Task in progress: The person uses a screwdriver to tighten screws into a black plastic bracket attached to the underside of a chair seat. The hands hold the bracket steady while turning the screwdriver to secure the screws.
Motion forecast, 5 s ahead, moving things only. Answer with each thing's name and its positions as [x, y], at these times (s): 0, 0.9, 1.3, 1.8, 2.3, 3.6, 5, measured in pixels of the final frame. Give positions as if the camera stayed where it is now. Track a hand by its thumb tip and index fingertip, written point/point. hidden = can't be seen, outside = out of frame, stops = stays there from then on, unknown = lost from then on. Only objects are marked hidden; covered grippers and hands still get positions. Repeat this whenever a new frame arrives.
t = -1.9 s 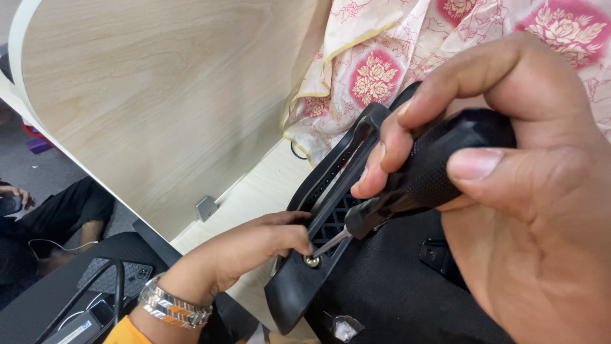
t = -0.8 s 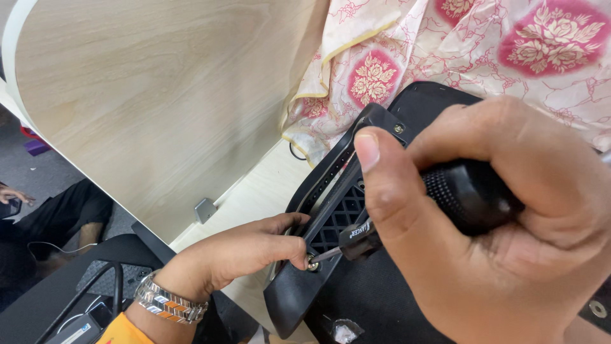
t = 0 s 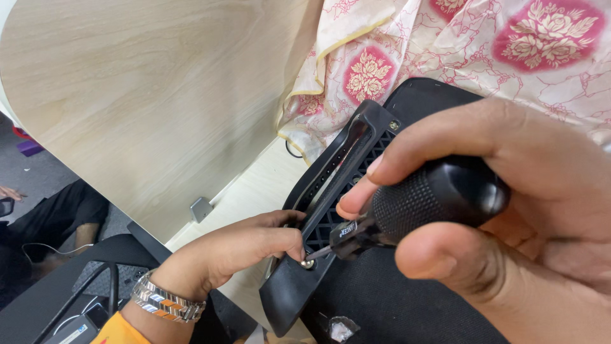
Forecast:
black-handled screwdriver: [401, 210] [406, 187] [404, 170] [398, 173] [390, 174] [397, 199] [388, 181]
silver screw: [307, 262] [307, 259] [307, 258] [298, 258] [295, 261] stops
left hand: [301, 249]/[309, 230] [315, 214]/[313, 237] [334, 218]/[301, 252] [317, 239]/[317, 255] [298, 260]/[303, 230] [299, 244]/[304, 255] [304, 240]/[303, 256]
right hand: [414, 237]/[396, 160] [402, 225]/[397, 131] [375, 196]/[409, 104] [393, 203]/[407, 103] [365, 215]/[408, 81] [365, 226]/[406, 125] [378, 215]/[390, 109]

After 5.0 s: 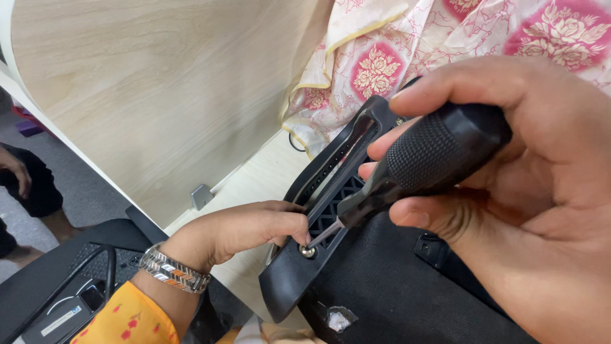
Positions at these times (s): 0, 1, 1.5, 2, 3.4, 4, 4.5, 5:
black-handled screwdriver: [406, 169] [406, 162] [420, 172] [426, 165] [454, 188] [446, 182] [439, 181] [436, 202]
silver screw: [307, 250] [309, 252] [310, 254] [311, 253] [319, 254] [317, 248] [320, 251] [314, 247]
left hand: [306, 230]/[304, 246] [304, 242]/[309, 234] [302, 243]/[309, 239] [314, 214]/[318, 236] [335, 216]/[334, 225] [335, 208]/[333, 224] [344, 211]/[339, 233] [336, 207]/[326, 230]
right hand: [392, 204]/[412, 95] [384, 213]/[405, 110] [383, 218]/[443, 91] [408, 199]/[453, 86] [396, 203]/[495, 92] [413, 208]/[498, 100] [390, 202]/[505, 86] [402, 214]/[513, 129]

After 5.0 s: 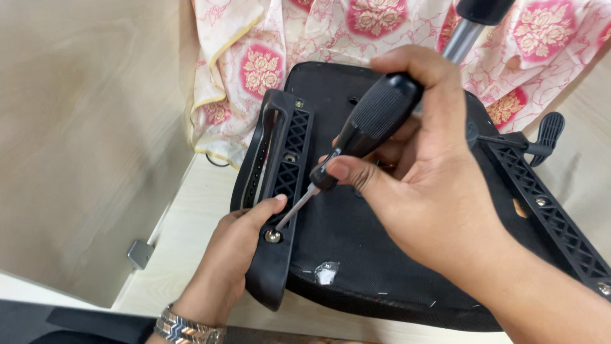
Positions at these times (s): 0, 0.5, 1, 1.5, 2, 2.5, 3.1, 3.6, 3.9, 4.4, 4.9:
black-handled screwdriver: [353, 141] [427, 151] [417, 191] [404, 175] [377, 168] [368, 161] [325, 128] [299, 155] [308, 137] [325, 145] [346, 117]
left hand: [279, 194]/[280, 221] [273, 199]/[281, 217] stops
right hand: [332, 163]/[381, 62] [408, 153]/[492, 92] [398, 200]/[473, 140] [376, 188]/[440, 120] [342, 179]/[364, 154] [339, 177]/[365, 147] [307, 132]/[322, 85] [299, 136]/[307, 90] [341, 104]/[324, 95] [301, 104]/[310, 90] [320, 121]/[334, 92]

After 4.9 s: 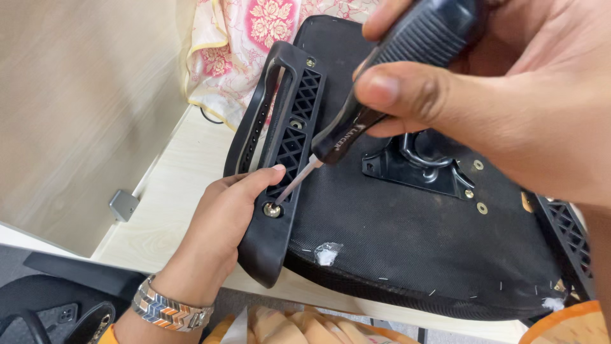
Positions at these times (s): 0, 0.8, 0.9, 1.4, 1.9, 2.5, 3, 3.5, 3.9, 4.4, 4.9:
black-handled screwdriver: [387, 67] [372, 100] [373, 95] [365, 119] [385, 97] [392, 93] [367, 95] [356, 95] [335, 112] [349, 97] [367, 87]
right hand: [357, 67]/[374, 37] [354, 108]/[370, 49] [347, 110]/[377, 62] [344, 157]/[329, 49] [363, 107]/[365, 26] [349, 104]/outside [329, 92]/[353, 7] [321, 111]/[350, 15] [320, 143]/[303, 9] [311, 123]/[338, 2] [339, 106]/[380, 18]

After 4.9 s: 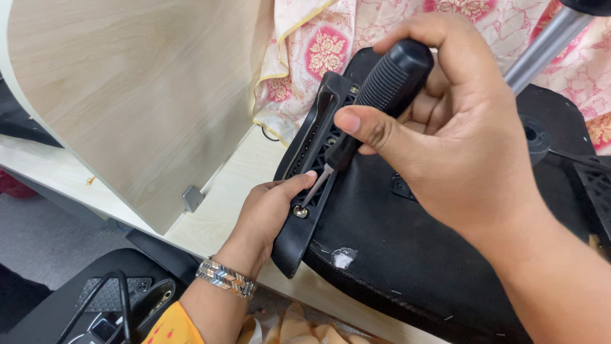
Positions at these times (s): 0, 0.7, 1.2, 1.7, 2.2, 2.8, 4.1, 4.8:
black-handled screwdriver: [370, 105] [363, 102] [351, 105] [358, 108] [357, 104] [352, 109] [355, 120] [338, 124]
silver screw: [301, 211] [314, 206] [316, 204] [314, 212] [307, 215] [305, 214] [314, 214] [319, 213]
right hand: [345, 121]/[382, 48] [358, 110]/[362, 31] [360, 109]/[355, 24] [337, 132]/[370, 38] [349, 119]/[373, 50] [364, 105]/[371, 31] [364, 110]/[355, 44] [342, 140]/[329, 62]

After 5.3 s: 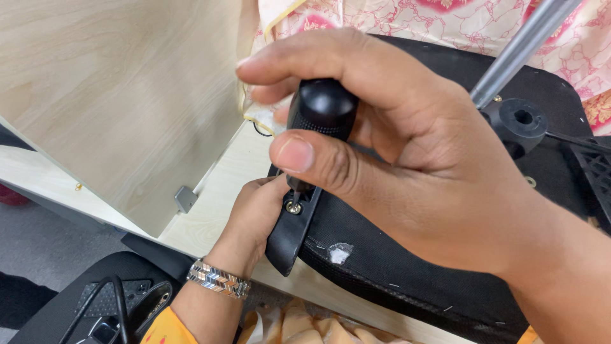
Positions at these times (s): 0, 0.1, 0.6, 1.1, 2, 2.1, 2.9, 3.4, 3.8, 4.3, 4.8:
black-handled screwdriver: [317, 124] [302, 135] [351, 103] [348, 95] [374, 103] [373, 97] [356, 63] [369, 63] [327, 78] [340, 90] [344, 88]
silver screw: [294, 207] [293, 209] [292, 208] [295, 206] [294, 204] [297, 203] [338, 171] [338, 181] [339, 188] [324, 195] [321, 196]
right hand: [296, 159]/[266, 79] [289, 167]/[250, 87] [306, 79]/[333, 67] [292, 92]/[338, 62] [349, 91]/[377, 61] [342, 91]/[360, 53] outside/[330, 83] [315, 38]/[336, 55] [280, 97]/[291, 38] [311, 109]/[313, 37] [294, 96]/[324, 32]

